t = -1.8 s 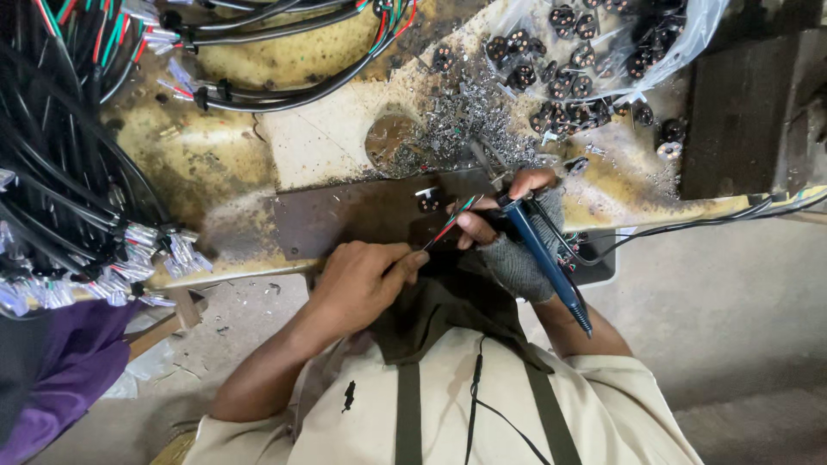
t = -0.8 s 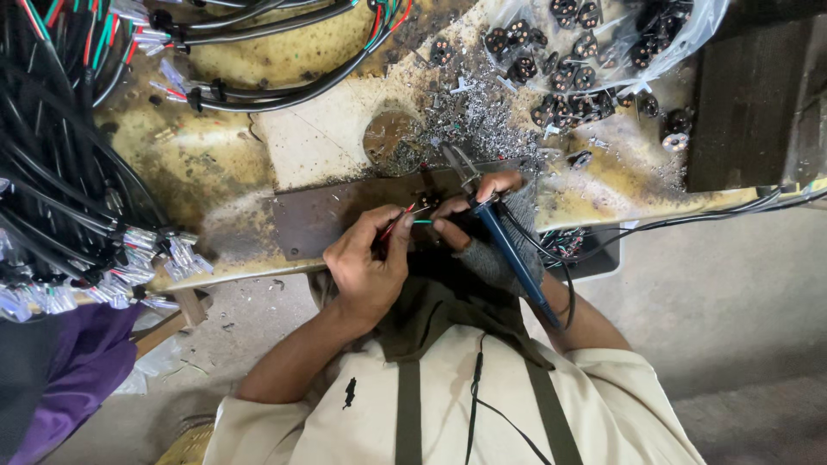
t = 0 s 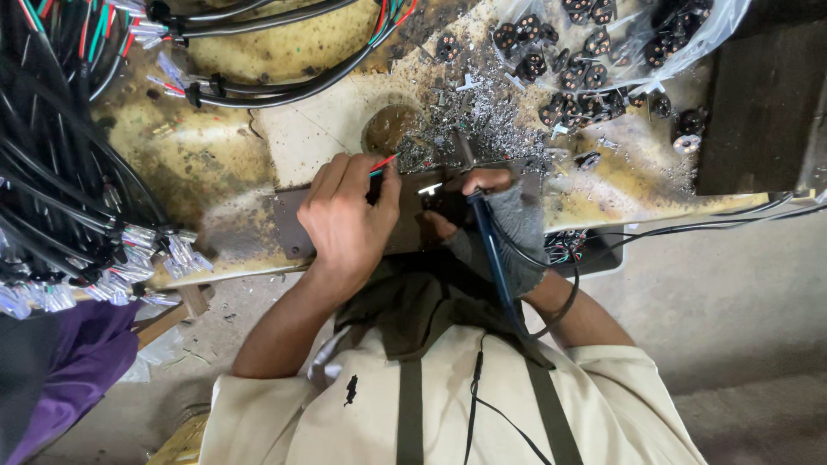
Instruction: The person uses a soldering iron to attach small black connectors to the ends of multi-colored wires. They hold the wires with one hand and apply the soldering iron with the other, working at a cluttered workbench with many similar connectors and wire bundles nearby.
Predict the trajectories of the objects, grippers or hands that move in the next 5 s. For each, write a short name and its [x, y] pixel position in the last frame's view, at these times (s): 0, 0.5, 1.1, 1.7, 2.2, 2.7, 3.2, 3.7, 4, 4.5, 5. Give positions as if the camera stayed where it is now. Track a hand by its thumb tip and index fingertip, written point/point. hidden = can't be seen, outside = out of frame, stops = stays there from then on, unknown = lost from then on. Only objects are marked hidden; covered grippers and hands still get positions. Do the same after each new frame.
blue soldering iron: [487, 230] [499, 246] [511, 284] [525, 274] [523, 278] [517, 284] [496, 269] [473, 239] [490, 233] [493, 229] [487, 252]
black cable with colored wires: [375, 181] [398, 231] [405, 227] [408, 226] [407, 225] [406, 223] [406, 221] [404, 219] [396, 223] [393, 194] [393, 226]
left hand: [388, 165]/[378, 163] [426, 222]/[418, 215] [425, 220]/[416, 214] [427, 221]/[418, 212] [428, 219]/[418, 212] [427, 219]/[417, 215] [428, 217]/[417, 211] [424, 219]/[409, 215] [421, 218]/[414, 206] [393, 175]/[381, 190] [412, 210]/[404, 215]
right hand: [437, 215]/[470, 193] [464, 227]/[488, 199] [472, 247]/[486, 239] [487, 246]/[500, 236] [484, 253]/[497, 247] [484, 251]/[498, 242] [467, 257]/[460, 243] [434, 210]/[460, 203] [430, 196]/[462, 183] [435, 200]/[459, 197] [461, 220]/[470, 218]

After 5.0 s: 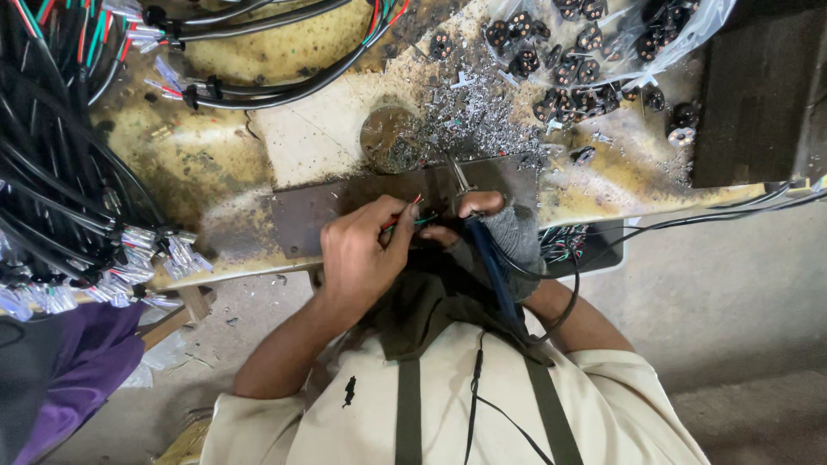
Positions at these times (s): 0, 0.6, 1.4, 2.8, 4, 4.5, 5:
blue soldering iron: [486, 251] [484, 244] [498, 242] [535, 261] [531, 261] [501, 266] [580, 93]
black cable with colored wires: [392, 226] [397, 242] [407, 224] [409, 225] stops
left hand: [410, 209]/[403, 214] [423, 236]/[423, 234] [426, 219]/[411, 218] [429, 216]/[414, 218] stops
right hand: [460, 218]/[468, 216] [443, 232]/[470, 206] [462, 223]/[489, 196] [486, 234]/[496, 233] [484, 242]/[508, 227] [469, 228]/[485, 219] [547, 56]/[576, 35]

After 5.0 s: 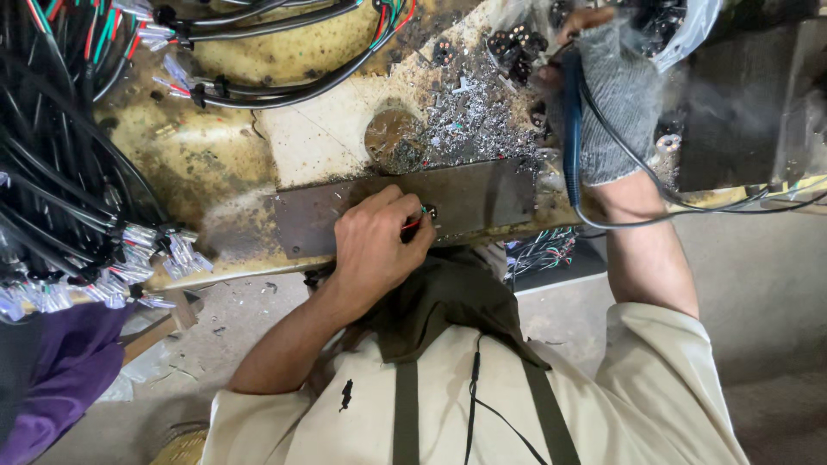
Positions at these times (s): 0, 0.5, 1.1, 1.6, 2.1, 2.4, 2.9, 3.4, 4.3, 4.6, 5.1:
blue soldering iron: [571, 103] [522, 202] [470, 239] [494, 233] [492, 231] [490, 232] [500, 247] [532, 228] [508, 225] [500, 232] [492, 236]
black cable with colored wires: [410, 225] [409, 224] [411, 225] [410, 226] [401, 224] [330, 130] hidden hidden hidden hidden hidden
black cable with colored wires: hidden hidden hidden hidden hidden hidden [84, 136] [432, 235] [427, 231] [394, 230] [366, 191]
small round black connector: [429, 212] [429, 212] [429, 212] [429, 212] [429, 215] [385, 94] hidden hidden hidden hidden hidden
left hand: [427, 218]/[410, 223] [428, 218]/[411, 223] [425, 223]/[411, 220] [428, 222]/[410, 224] [414, 217]/[386, 200] [326, 148]/[317, 126] [152, 198]/[133, 194] [391, 277]/[395, 250] [418, 228]/[419, 220] [416, 219]/[407, 211] [383, 182]/[374, 180]
right hand: [540, 68]/[567, 48] [504, 163]/[526, 161] [473, 217]/[455, 195] [437, 212]/[478, 183] [439, 215]/[470, 190] [431, 213]/[469, 189] [466, 214]/[487, 196] [480, 203]/[511, 185] [448, 227]/[487, 183] [433, 212]/[457, 202] [437, 211]/[475, 189]

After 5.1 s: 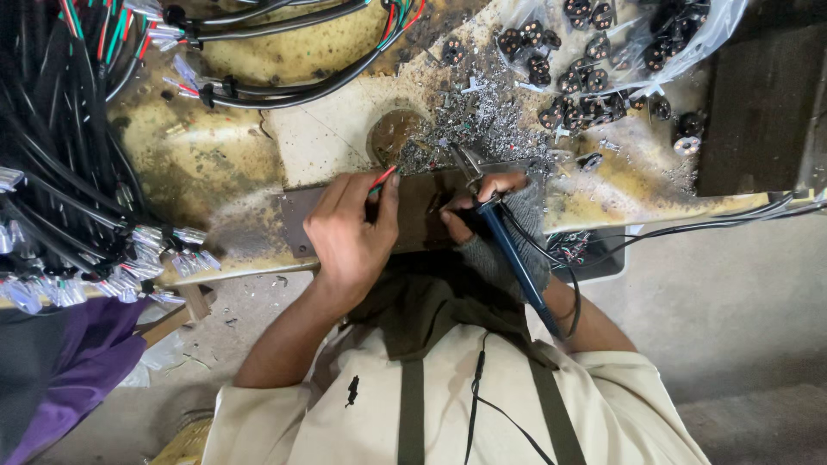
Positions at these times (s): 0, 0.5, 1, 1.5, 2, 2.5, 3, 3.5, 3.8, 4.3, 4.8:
blue soldering iron: [501, 236] [490, 253] [504, 288] [505, 293] [516, 289] [534, 272] [543, 262] [496, 269] [494, 273] [491, 247] [508, 236]
black cable with colored wires: [375, 190] [401, 230] [409, 230] [413, 229] [413, 227] [410, 226] [409, 224] [410, 222] [409, 221] [408, 220] [399, 219]
left hand: [392, 180]/[382, 178] [425, 224]/[419, 222] [429, 226]/[421, 222] [431, 227]/[421, 223] [432, 227]/[423, 224] [430, 225]/[421, 220] [429, 224]/[421, 220] [428, 223]/[421, 220] [428, 223]/[420, 221] [430, 225]/[415, 221] [425, 222]/[413, 215]
right hand: [446, 210]/[485, 189] [451, 237]/[472, 207] [475, 251]/[488, 247] [472, 256]/[485, 252] [487, 253]/[497, 250] [487, 252]/[497, 244] [489, 228]/[515, 216] [463, 253]/[476, 242] [457, 260]/[466, 248] [434, 229]/[455, 210] [437, 208]/[465, 193]

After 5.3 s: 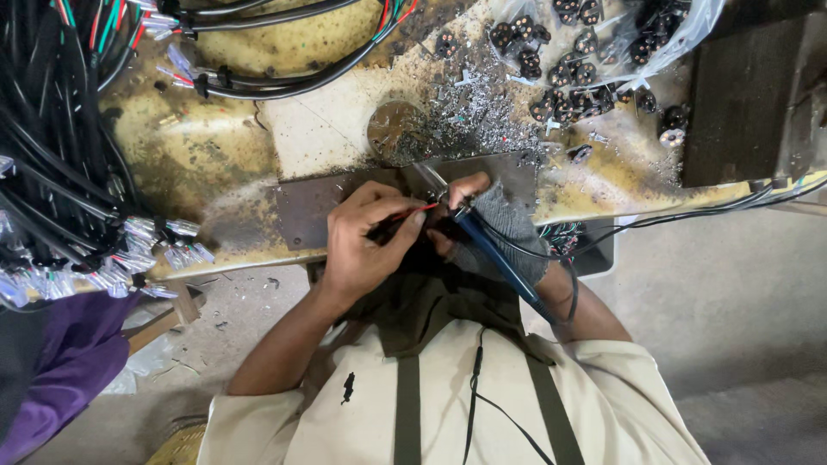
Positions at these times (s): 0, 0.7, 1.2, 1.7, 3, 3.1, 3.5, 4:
blue soldering iron: [482, 240] [510, 213] [496, 225] [492, 231] [477, 248] [475, 241] [479, 245] [493, 282]
left hand: [416, 217]/[415, 199] [418, 219]/[411, 210] [410, 217]/[404, 210] [411, 211]/[409, 204] [422, 234]/[424, 230] [416, 231]/[412, 226] [413, 218]/[404, 214] [421, 221]/[407, 222]
right hand: [437, 236]/[456, 206] [444, 202]/[483, 166] [430, 219]/[467, 184] [426, 208]/[449, 193] [429, 233]/[458, 216] [427, 231]/[456, 215] [429, 230]/[449, 205] [458, 248]/[473, 243]

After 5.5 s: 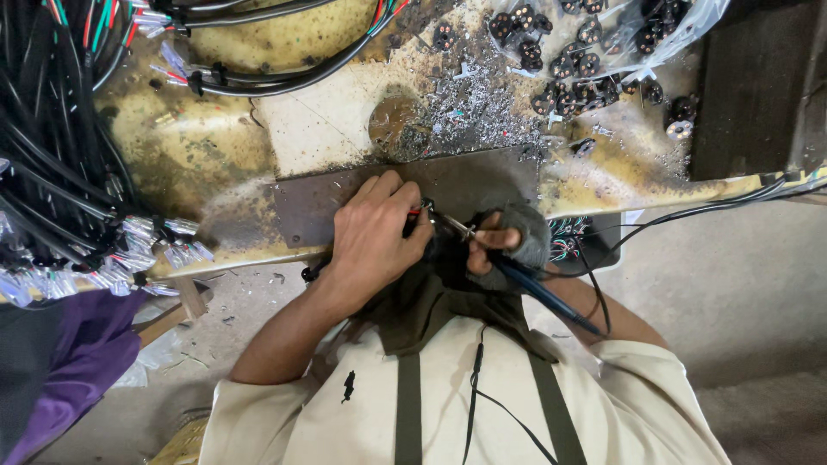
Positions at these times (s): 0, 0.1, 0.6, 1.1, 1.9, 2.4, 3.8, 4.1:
blue soldering iron: [513, 271] [520, 268] [494, 257] [476, 259] [476, 261] [476, 262] [496, 235] [499, 241]
black cable with colored wires: [411, 217] [411, 217] [411, 216] [410, 218] [403, 232] [402, 239] hidden hidden
left hand: [423, 216]/[407, 211] [424, 215]/[408, 210] [423, 214]/[409, 209] [421, 215]/[410, 209] [415, 217]/[413, 205] [412, 228]/[407, 216] [60, 136]/[62, 149] unknown
right hand: [478, 243]/[492, 233] [475, 242]/[490, 232] [469, 236]/[474, 224] [462, 258]/[436, 244] [461, 263]/[433, 245] [462, 263]/[437, 245] [481, 213]/[471, 186] [472, 206]/[476, 181]

